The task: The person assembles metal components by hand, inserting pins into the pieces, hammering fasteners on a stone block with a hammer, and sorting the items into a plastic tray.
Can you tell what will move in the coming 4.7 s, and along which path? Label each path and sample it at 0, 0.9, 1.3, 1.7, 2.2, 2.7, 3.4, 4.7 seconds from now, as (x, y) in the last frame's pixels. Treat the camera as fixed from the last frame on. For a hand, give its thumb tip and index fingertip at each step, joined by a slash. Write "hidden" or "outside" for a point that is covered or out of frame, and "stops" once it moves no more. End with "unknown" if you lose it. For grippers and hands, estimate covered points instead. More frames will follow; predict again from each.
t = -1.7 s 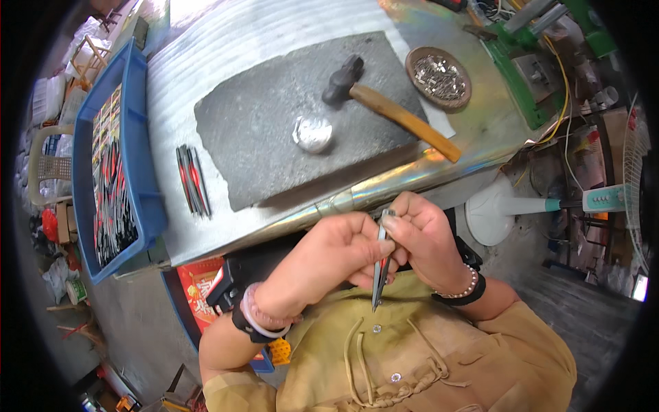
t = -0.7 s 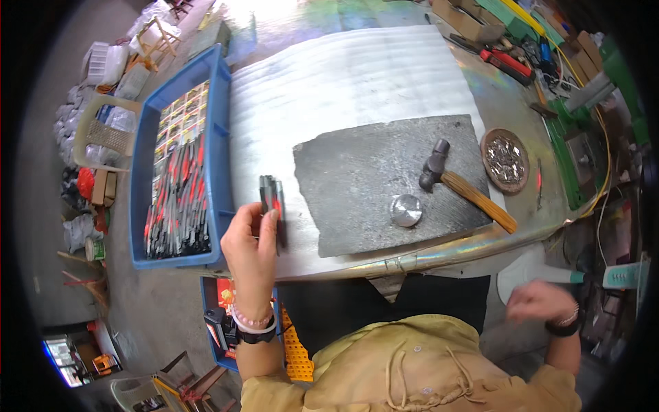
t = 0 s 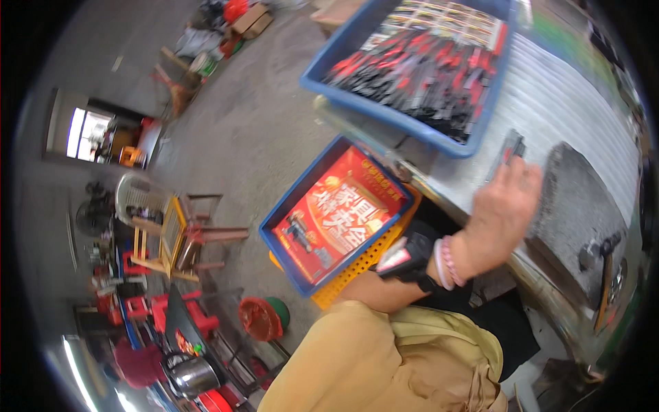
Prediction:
left hand: (529, 192)/(531, 169) (610, 282)/(616, 264) (633, 273)/(635, 255) (612, 301)/(618, 285) (538, 227)/(550, 222) (493, 160)/(497, 143) (472, 94)/(469, 78) (409, 52)/(404, 50)
right hand: (520, 342)/(515, 339) (519, 289)/(521, 281) (511, 276)/(514, 266) (514, 302)/(518, 292) (496, 324)/(499, 323) (491, 320)/(494, 318) (492, 323)/(494, 321) (474, 313)/(478, 309)

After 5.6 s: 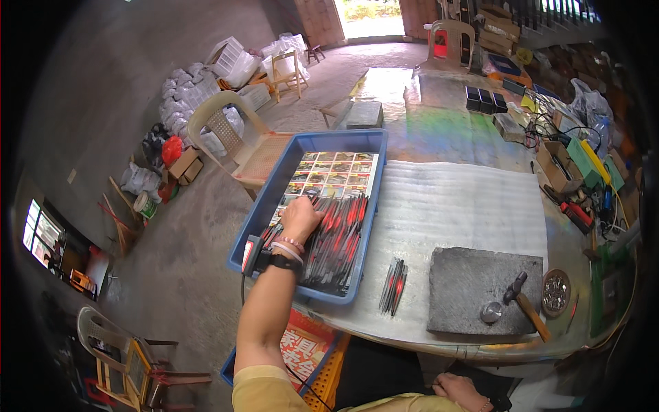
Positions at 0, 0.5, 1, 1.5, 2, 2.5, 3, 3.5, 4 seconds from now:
wooden-handled ball-peen hammer: (526, 307) (526, 307) (528, 303) (519, 306) (568, 314) (558, 290) (573, 289) stops
red and grey metal tweezers: hidden (266, 176) (420, 337) (439, 314) (426, 312) (441, 319) (442, 325) (449, 328) (438, 317)
left hand: (320, 214)/(308, 212) (300, 177)/(293, 184) (418, 336)/(425, 326) (449, 314)/(450, 309) (439, 313)/(439, 309) (449, 328)/(445, 328) (437, 341)/(437, 325) (449, 340)/(453, 324) (441, 320)/(438, 308)
right hand: (435, 387)/(439, 383) (443, 391)/(446, 387) (545, 337)/(548, 331) (520, 321)/(536, 307) (561, 314)/(563, 308) (553, 296)/(559, 294) (565, 282)/(563, 287) stops

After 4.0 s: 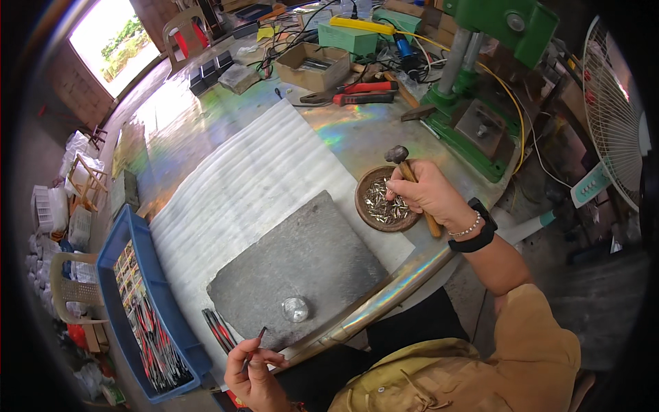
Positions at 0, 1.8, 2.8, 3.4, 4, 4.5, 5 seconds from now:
wooden-handled ball-peen hammer: (412, 181) (457, 234) (374, 327) (370, 339) (374, 330) (376, 326) (369, 266)
red and grey metal tweezers: (252, 351) hidden (260, 357) (289, 355) (288, 366) (288, 366) (237, 341)
right hand: (391, 184)/(396, 187) (415, 267)/(421, 256) (342, 354)/(336, 345) (344, 367)/(335, 358) (344, 361)/(338, 350) (345, 353)/(339, 343) (352, 294)/(340, 268)

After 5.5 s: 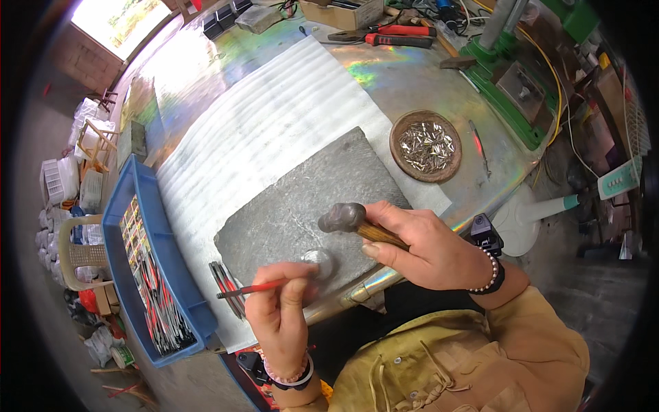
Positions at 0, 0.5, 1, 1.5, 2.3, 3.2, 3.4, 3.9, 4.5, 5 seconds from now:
wooden-handled ball-peen hammer: (375, 234) (376, 236) (381, 231) (387, 222) (381, 230) (383, 263) (363, 297) (406, 305) (380, 332) (397, 344)
red and grey metal tweezers: (264, 286) (263, 286) (269, 283) (269, 279) (267, 273) hidden hidden hidden hidden hidden
left hand: (297, 275)/(300, 270) (298, 275)/(302, 267) (300, 275)/(304, 271) (323, 272)/(329, 266) (299, 269)/(305, 266) (320, 279)/(328, 267) (328, 283)/(330, 267) (327, 277)/(334, 270) (326, 282)/(337, 265) (333, 273)/(333, 268)
right hand: (374, 249)/(360, 216) (373, 252)/(363, 221) (373, 248)/(364, 220) (381, 239)/(371, 214) (373, 247)/(365, 214) (367, 304)/(345, 259) (343, 328)/(322, 292) (410, 327)/(369, 275) (417, 343)/(366, 314) (426, 344)/(381, 310)

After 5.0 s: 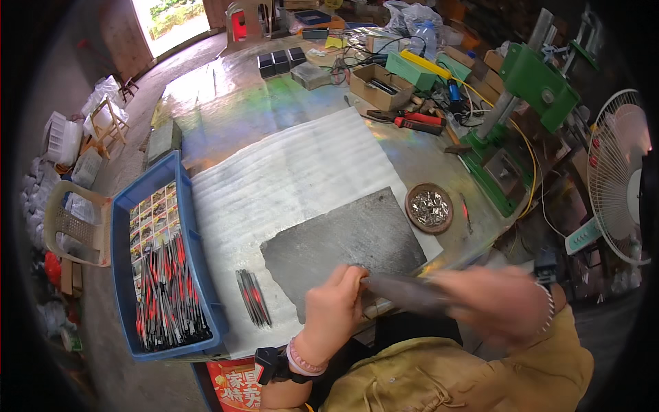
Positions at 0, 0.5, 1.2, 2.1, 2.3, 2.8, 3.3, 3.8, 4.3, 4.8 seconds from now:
wooden-handled ball-peen hammer: (430, 298) (426, 283) (393, 248) stops
red and grey metal tweezers: (465, 212) (465, 212) (465, 212) (483, 219) (453, 292) (368, 328) (364, 337) (370, 342) (372, 342) (373, 352)
red and grey metal tweezers: hidden hidden (311, 285) (345, 294) (352, 308) (357, 343) (357, 344) (363, 351) (363, 351) (371, 359)
left hand: (362, 282)/(366, 276) (361, 280)/(363, 274) (330, 298)/(340, 291) (354, 302)/(367, 300) (363, 316)/(367, 313) (361, 348)/(360, 333) (363, 351)/(360, 340) (369, 355)/(365, 345) (372, 358)/(368, 356) (373, 349)/(367, 358)
right hand: (442, 310)/(423, 273) (453, 303)/(432, 272) (425, 239)/(424, 220) (480, 206)/(480, 201) (450, 276)/(443, 268) (369, 331)/(366, 323) (361, 345)/(362, 336) (367, 349)/(367, 339) (372, 349)/(374, 341) (363, 333)/(372, 334)

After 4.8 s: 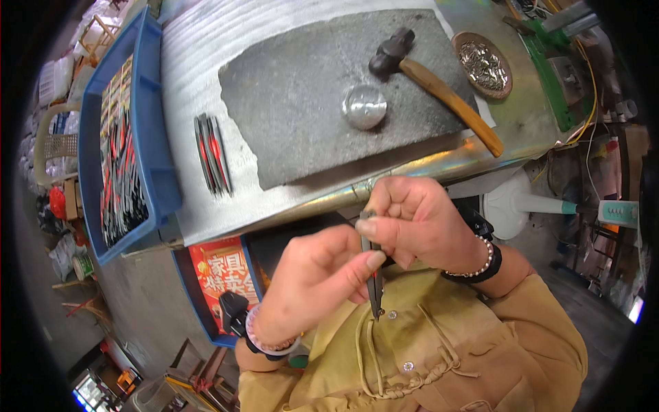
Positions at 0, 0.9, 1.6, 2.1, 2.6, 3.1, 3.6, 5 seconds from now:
red and grey metal tweezers: (377, 263) (370, 260) (561, 119) (523, 83) (527, 65) stops
red and grey metal tweezers: (371, 270) (368, 261) (229, 195) (214, 139) (234, 143) stops
left hand: (378, 255)/(366, 268) (381, 231)/(370, 252) (227, 176)/(237, 172) (215, 143)/(201, 134) (108, 166)/(106, 163) (109, 158)/(112, 164) (110, 155)/(114, 159) (114, 147)/(115, 147)
right hand: (366, 224)/(380, 228) (372, 205)/(377, 216) (566, 84)/(560, 90) (522, 57)/(526, 59) (525, 107)/(526, 99) (512, 329)/(493, 310) (575, 393)/outside (374, 321)/(352, 311)

